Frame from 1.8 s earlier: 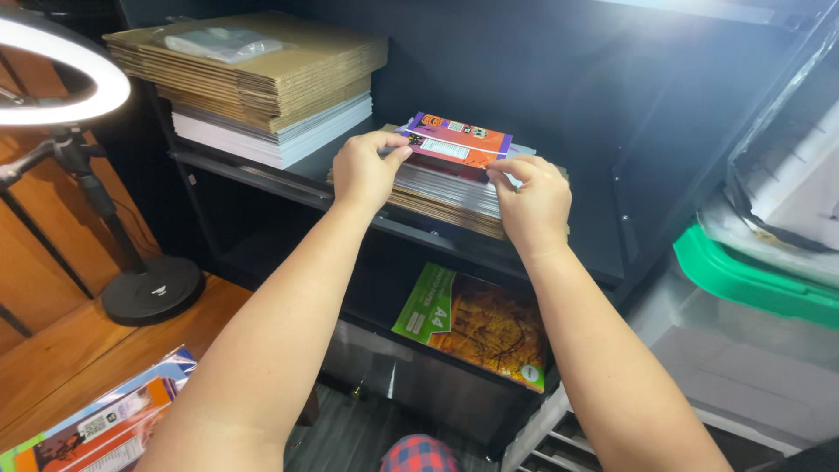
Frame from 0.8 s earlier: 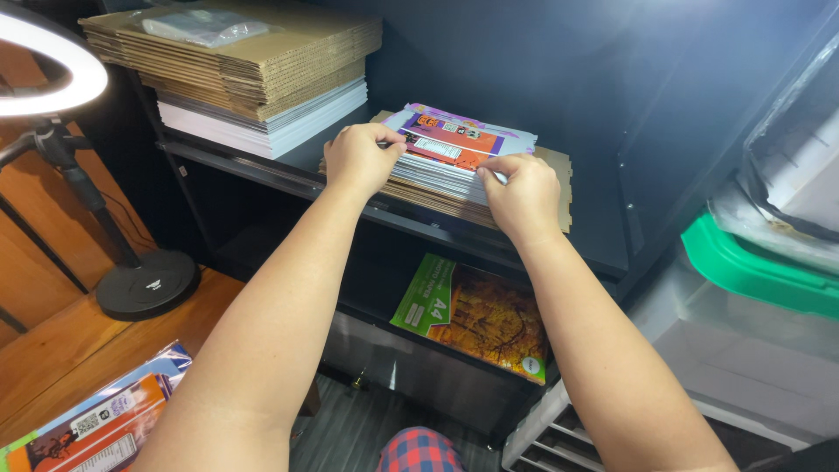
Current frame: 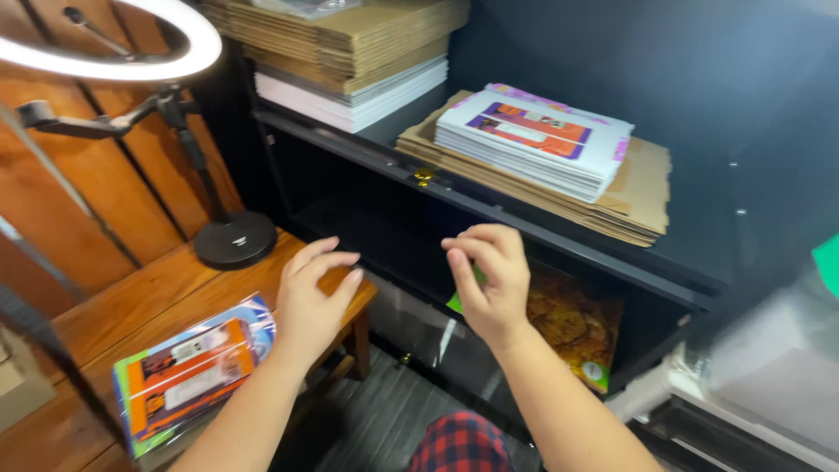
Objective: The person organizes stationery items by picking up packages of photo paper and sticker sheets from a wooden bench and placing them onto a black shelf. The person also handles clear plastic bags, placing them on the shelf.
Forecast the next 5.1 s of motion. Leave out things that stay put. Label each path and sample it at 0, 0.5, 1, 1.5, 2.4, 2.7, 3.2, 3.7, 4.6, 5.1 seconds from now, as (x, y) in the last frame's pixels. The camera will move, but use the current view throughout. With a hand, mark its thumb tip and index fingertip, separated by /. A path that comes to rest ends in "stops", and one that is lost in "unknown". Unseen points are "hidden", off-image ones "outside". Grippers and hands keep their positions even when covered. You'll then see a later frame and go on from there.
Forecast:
orange-edged Halloween wrapper: (191, 376) (191, 376) (191, 376) (194, 367) (194, 363) (204, 351) (287, 254) (446, 121) (536, 110) (533, 122)
left hand: (358, 275)/(356, 259) (162, 391)/(153, 377) (175, 420)/(162, 394) (178, 422)/(164, 403) (172, 414)/(159, 404) (177, 403)/(163, 392) (256, 302)/(247, 289) (401, 160)/(394, 147) (484, 119)/(500, 106) (476, 118)/(492, 112)
right hand: (454, 249)/(446, 242) (297, 339)/(291, 327) (248, 382)/(242, 355) (254, 383)/(252, 365) (255, 367)/(249, 362) (262, 356)/(256, 351) (346, 267)/(341, 261) (509, 152)/(508, 147) (567, 144)/(566, 134) (572, 146)/(567, 141)

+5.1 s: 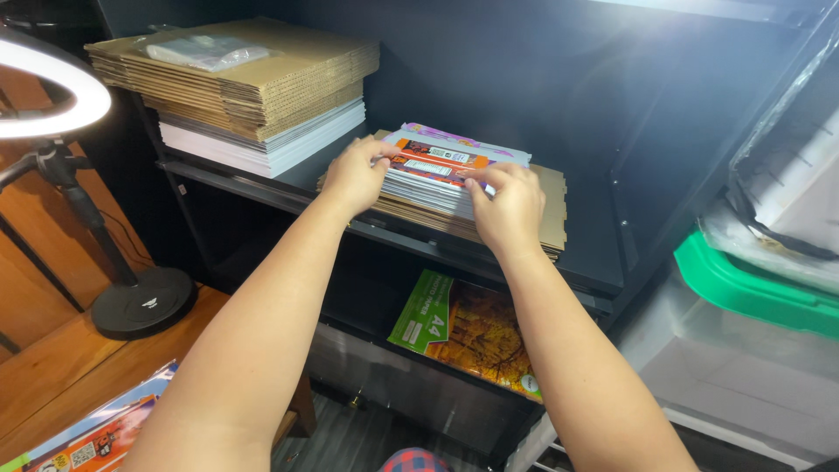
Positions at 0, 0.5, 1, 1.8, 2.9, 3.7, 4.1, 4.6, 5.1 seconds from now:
purple-edged orange ghost wrapper: (92, 446) (92, 446) (92, 446) (92, 446) (82, 465) (120, 417) (215, 307) (386, 168) (449, 146)
left hand: (385, 161)/(399, 154) (304, 320)/(304, 300) outside outside outside outside/(80, 468) (171, 364)/(170, 347) (329, 208)/(338, 193) (401, 165)/(413, 150)
right hand: (472, 182)/(468, 177) (365, 280)/(363, 275) (232, 388)/(226, 381) (176, 467)/(165, 441) (169, 455)/(161, 443) (199, 411)/(189, 404) (285, 320)/(280, 315) (446, 201)/(445, 193) (495, 179)/(496, 166)

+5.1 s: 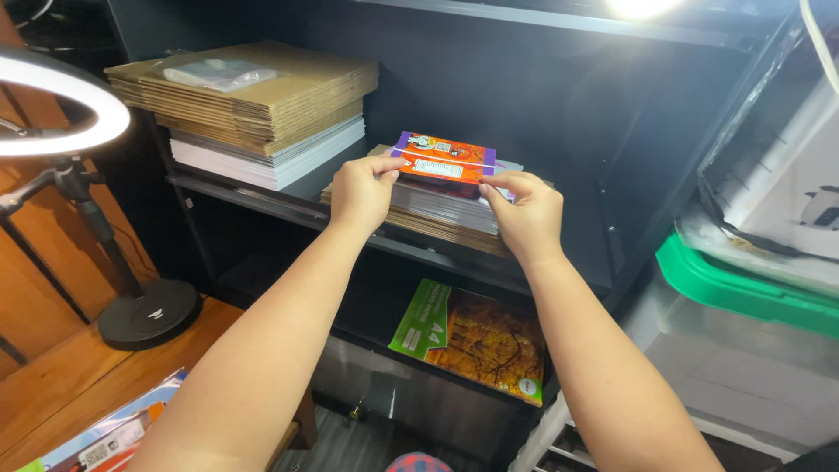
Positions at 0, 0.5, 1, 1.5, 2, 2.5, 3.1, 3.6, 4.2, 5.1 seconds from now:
purple-edged orange ghost wrapper: (440, 159) (440, 170) (436, 173) (414, 176) stops
orange-edged Halloween wrapper: (105, 450) (105, 450) (105, 450) (105, 450) (105, 450) (105, 450) (105, 450) outside (83, 468) (87, 460)
left hand: (395, 176)/(406, 162) (390, 176)/(406, 171) (390, 184)/(404, 172) (322, 297)/(322, 276) outside/(93, 459) outside outside outside outside outside
right hand: (483, 188)/(483, 176) (482, 196)/(476, 187) (479, 195)/(475, 190) (440, 223)/(441, 218) (291, 354)/(286, 350) (186, 470)/(174, 436) (188, 460)/(181, 440) (187, 457)/(184, 443) (190, 449)/(184, 439) (181, 443)/(177, 437)

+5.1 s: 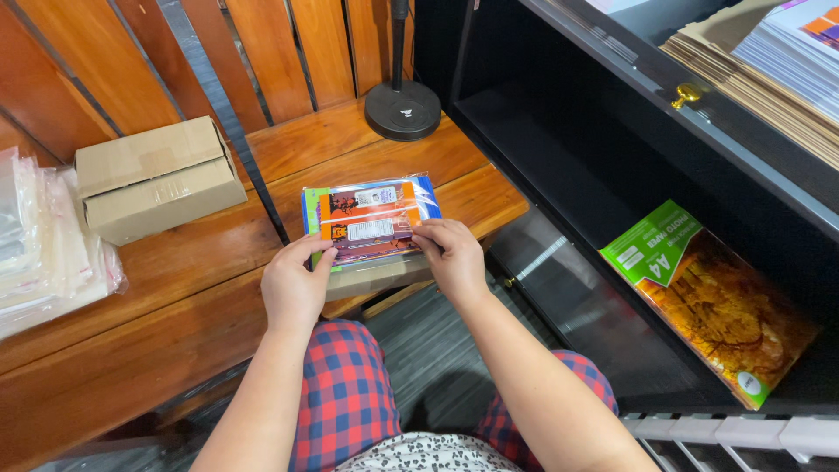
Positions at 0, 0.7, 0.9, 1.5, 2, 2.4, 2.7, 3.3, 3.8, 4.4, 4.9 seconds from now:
orange-edged Halloween wrapper: (371, 215) (458, 146) (568, 97) outside outside outside outside outside stops
left hand: (331, 254)/(328, 247) (400, 186)/(399, 175) (484, 137)/(486, 130) (789, 21)/(806, 8) (823, 18)/outside (810, 26)/(825, 24) (801, 35)/(813, 33) (696, 282)/(702, 277) (376, 245)/(380, 238) (333, 264)/(326, 241) (343, 266)/(334, 244)
right hand: (415, 237)/(414, 230) (507, 187)/(511, 180) (614, 154)/(624, 144) outside outside outside outside outside (528, 205)/(525, 197) (413, 255)/(413, 228) (413, 253)/(410, 232)

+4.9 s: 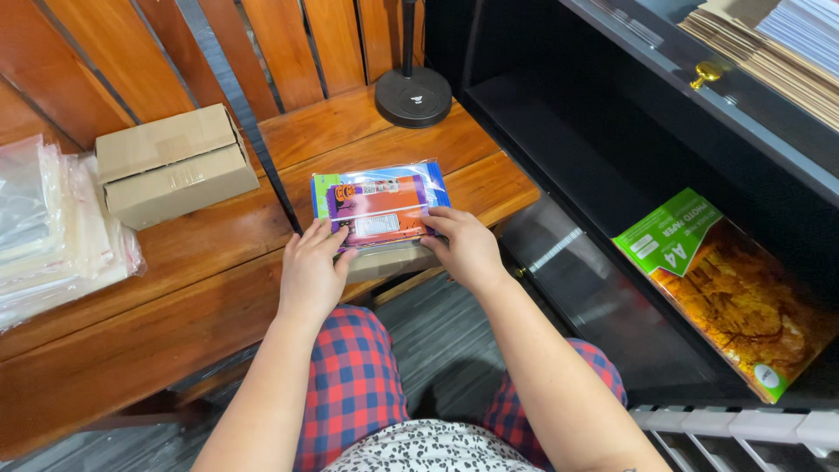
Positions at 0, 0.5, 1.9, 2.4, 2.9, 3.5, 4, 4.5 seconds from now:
purple-edged pumpkin wrapper: (379, 210) (379, 210) (379, 208) (381, 207) (457, 177) outside outside outside
left hand: (356, 252)/(348, 230) (356, 252)/(350, 237) (345, 241)/(341, 238) (346, 238)/(344, 234) (394, 191)/(397, 187) (780, 13)/outside outside (819, 36)/outside
right hand: (425, 239)/(423, 219) (425, 239)/(426, 225) (431, 227)/(428, 224) (434, 220)/(430, 215) (512, 183)/(506, 178) outside outside outside

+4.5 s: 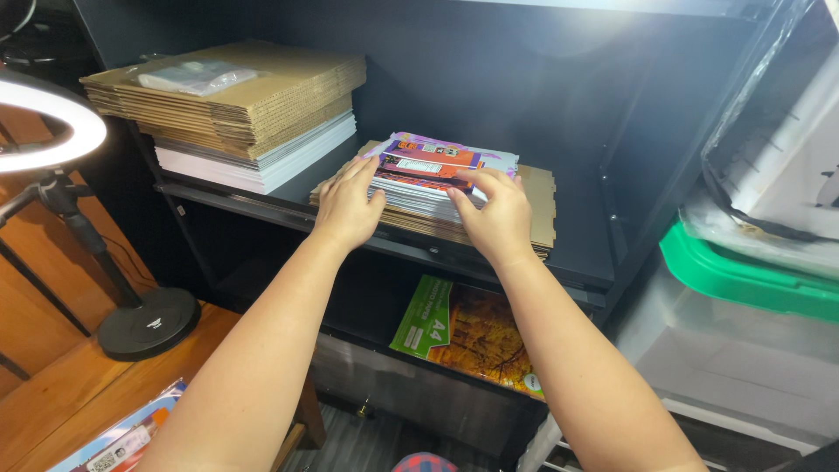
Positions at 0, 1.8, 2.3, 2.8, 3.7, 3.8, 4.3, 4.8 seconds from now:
purple-edged pumpkin wrapper: (427, 161) (358, 186) (358, 186) hidden hidden hidden hidden hidden
orange-edged Halloween wrapper: (118, 451) (118, 451) (118, 451) (118, 451) (118, 451) (118, 451) outside outside
left hand: (382, 191)/(376, 160) outside outside outside outside outside outside outside

